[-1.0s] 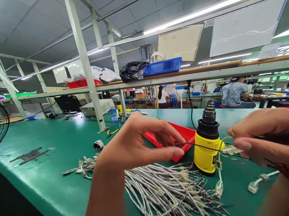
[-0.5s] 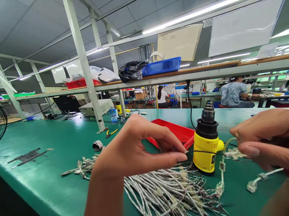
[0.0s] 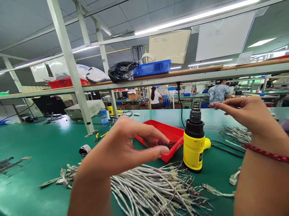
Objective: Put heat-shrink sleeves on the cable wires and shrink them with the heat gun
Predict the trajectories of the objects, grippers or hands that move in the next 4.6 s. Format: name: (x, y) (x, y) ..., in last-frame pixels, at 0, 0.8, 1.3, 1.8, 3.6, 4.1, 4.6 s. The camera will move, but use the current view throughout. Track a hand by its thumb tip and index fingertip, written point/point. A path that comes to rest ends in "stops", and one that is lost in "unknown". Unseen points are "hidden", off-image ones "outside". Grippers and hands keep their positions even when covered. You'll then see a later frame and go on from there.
silver braided cable with connectors: (236, 175) (235, 177) (236, 177) (237, 164) outside (191, 183) (207, 177)
left hand: (167, 151)/(168, 148) (168, 145)/(172, 142) (167, 148)/(173, 143) (166, 141)/(174, 143) unknown
right hand: (213, 105)/(218, 109) (213, 103)/(219, 109) (214, 104)/(219, 108) (217, 99)/(231, 114) (259, 107)/(245, 116) (165, 122)/(167, 127) (170, 123)/(175, 130)

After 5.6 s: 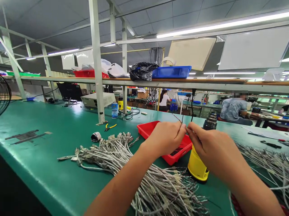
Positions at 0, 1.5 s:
silver braided cable with connectors: (231, 203) outside
left hand: (185, 124)/(177, 135) (161, 131)/(157, 135)
right hand: (188, 130)/(193, 138) outside

